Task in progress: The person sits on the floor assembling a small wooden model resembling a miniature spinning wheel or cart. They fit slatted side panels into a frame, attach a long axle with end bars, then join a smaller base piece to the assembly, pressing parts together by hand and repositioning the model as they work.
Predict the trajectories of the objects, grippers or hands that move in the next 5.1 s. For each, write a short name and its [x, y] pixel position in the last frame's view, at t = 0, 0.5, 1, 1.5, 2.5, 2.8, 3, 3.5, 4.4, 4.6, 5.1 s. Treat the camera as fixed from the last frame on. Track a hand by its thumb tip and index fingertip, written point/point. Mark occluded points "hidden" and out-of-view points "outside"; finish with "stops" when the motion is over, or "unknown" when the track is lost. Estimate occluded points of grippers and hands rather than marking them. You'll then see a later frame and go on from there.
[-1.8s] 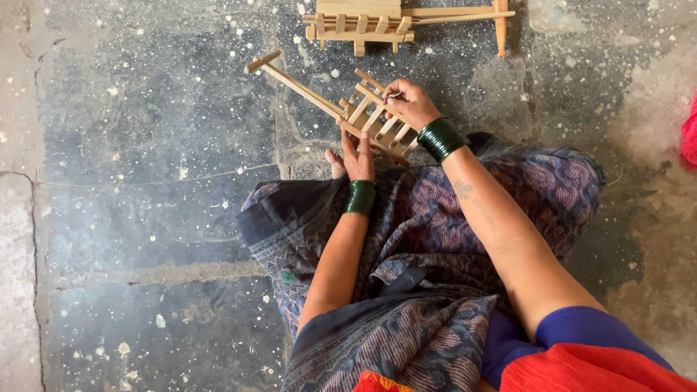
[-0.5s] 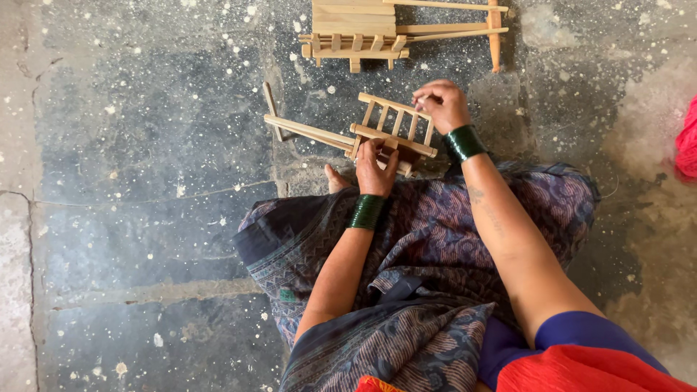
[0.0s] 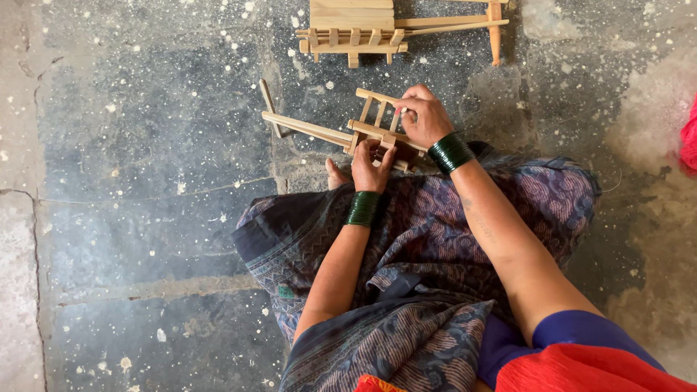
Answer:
right hand: [408, 112]/[398, 112] [396, 114]/[395, 119] [398, 114]/[399, 117] [398, 125]/[387, 124] [396, 110]/[394, 111] [399, 118]/[396, 123] [389, 105]/[388, 105] [381, 110]/[381, 114] [375, 102]/[376, 100] [368, 111]/[371, 115] [363, 123]/[367, 124]

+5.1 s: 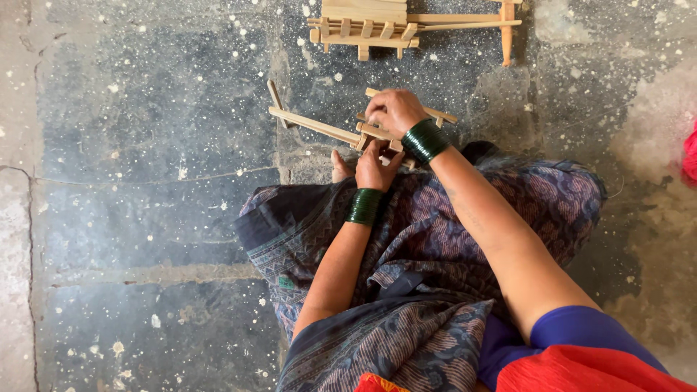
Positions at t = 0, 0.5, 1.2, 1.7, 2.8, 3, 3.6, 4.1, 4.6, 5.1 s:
small scrap of sandpaper: hidden hidden hidden hidden [401, 99] hidden hidden hidden [413, 104] [442, 99]
right hand: [368, 117]/[372, 118] [371, 119]/[371, 119] [365, 124]/[365, 127] [374, 101]/[377, 109] [401, 97]/[400, 98] [395, 111]/[395, 110] [390, 113]/[390, 113] [417, 97]/[413, 98] [413, 103]/[411, 100] [437, 94]/[434, 96]

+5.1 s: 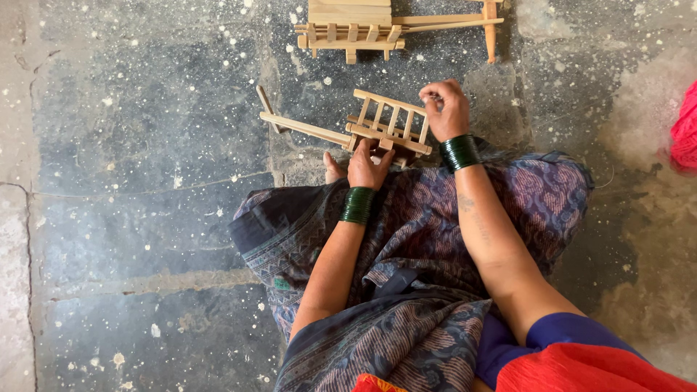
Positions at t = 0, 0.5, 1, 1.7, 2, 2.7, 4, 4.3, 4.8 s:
small scrap of sandpaper: [431, 98] [419, 107] [428, 109] [365, 94] [384, 98] [427, 108] [430, 91] [438, 93] [410, 95]
left hand: [392, 151]/[374, 144] [392, 152]/[369, 140] [391, 153]/[377, 125] [394, 153]/[384, 127] [395, 154]/[383, 127] [385, 148]/[375, 123] [383, 140]/[377, 121] [389, 141]/[381, 120] [392, 147]/[386, 127]
right hand: [426, 94]/[424, 96] [415, 105]/[412, 106] [425, 108]/[422, 106] [362, 87]/[357, 88] [378, 91]/[374, 93] [425, 106]/[422, 104] [424, 89]/[423, 87] [432, 91]/[431, 88] [404, 93]/[402, 94]

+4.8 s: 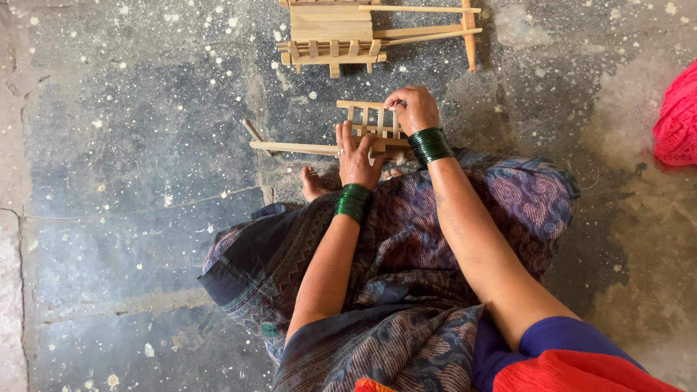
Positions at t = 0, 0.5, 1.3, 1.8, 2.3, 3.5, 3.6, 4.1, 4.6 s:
small scrap of sandpaper: [396, 105] [400, 107] [424, 105] [418, 108] [415, 126] [430, 110] stops
right hand: [391, 103]/[389, 104] [400, 105]/[395, 107] [423, 100]/[418, 105] [412, 109]/[409, 108] [411, 128]/[409, 127] [428, 104]/[423, 100] [426, 105]/[423, 100] [426, 100]/[422, 98] [429, 109]/[416, 96]

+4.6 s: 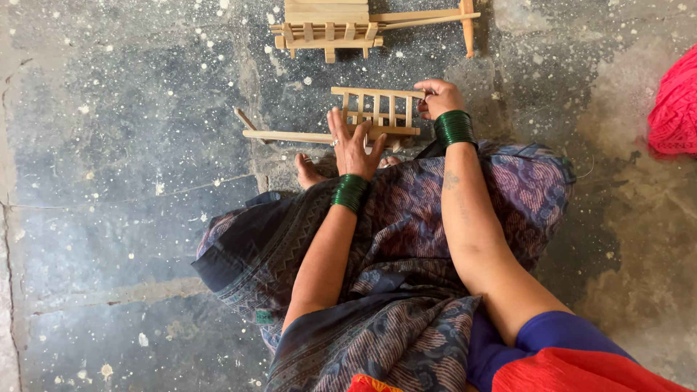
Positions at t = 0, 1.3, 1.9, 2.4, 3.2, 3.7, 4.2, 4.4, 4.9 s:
small wooden model cart: [363, 122] [353, 121] [347, 120] [352, 98] [386, 107] [387, 116] [374, 91] [369, 85] [369, 72]
left hand: [385, 134]/[368, 117] [358, 140]/[309, 142] [348, 128]/[302, 119] [357, 121]/[314, 105] [328, 139]/[317, 123] [312, 137]/[281, 134] [284, 80]/[285, 82] [297, 72]/[295, 76] [305, 43]/[306, 43]
right hand: [426, 96]/[412, 83] [414, 90]/[409, 88] [388, 96]/[384, 94] [403, 71]/[398, 56] [447, 48]/[444, 39] [375, 149]/[376, 134] [389, 119]/[387, 111] [389, 113]/[390, 108] [372, 114]/[381, 101]

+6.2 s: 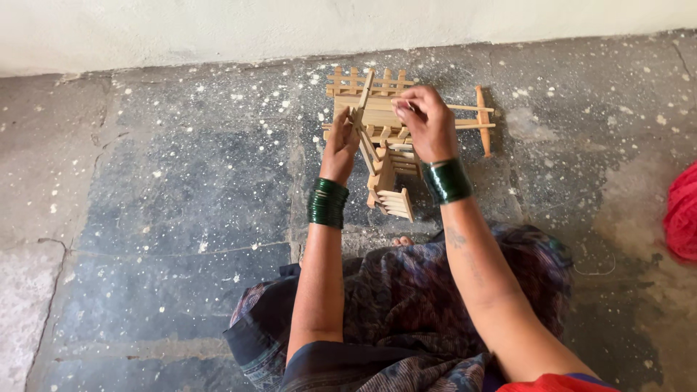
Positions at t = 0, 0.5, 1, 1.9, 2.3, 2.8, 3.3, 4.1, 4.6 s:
small scrap of sandpaper: [408, 105] [398, 82] [375, 116] hidden hidden hidden hidden hidden hidden
left hand: [356, 137]/[346, 109] [362, 147]/[354, 115] [369, 147]/[362, 116] [376, 153]/[369, 119] [369, 155]/[364, 121] [367, 155]/[362, 122] [366, 155]/[359, 121] [372, 159]/[368, 122] [371, 156]/[366, 122]
right hand: [398, 107]/[403, 99] [391, 84]/[390, 81] [378, 112]/[376, 112] [390, 118]/[389, 120] [391, 146]/[387, 148] [385, 152]/[383, 150] [386, 156]/[386, 155] [390, 161]/[388, 160] [389, 170]/[389, 169]

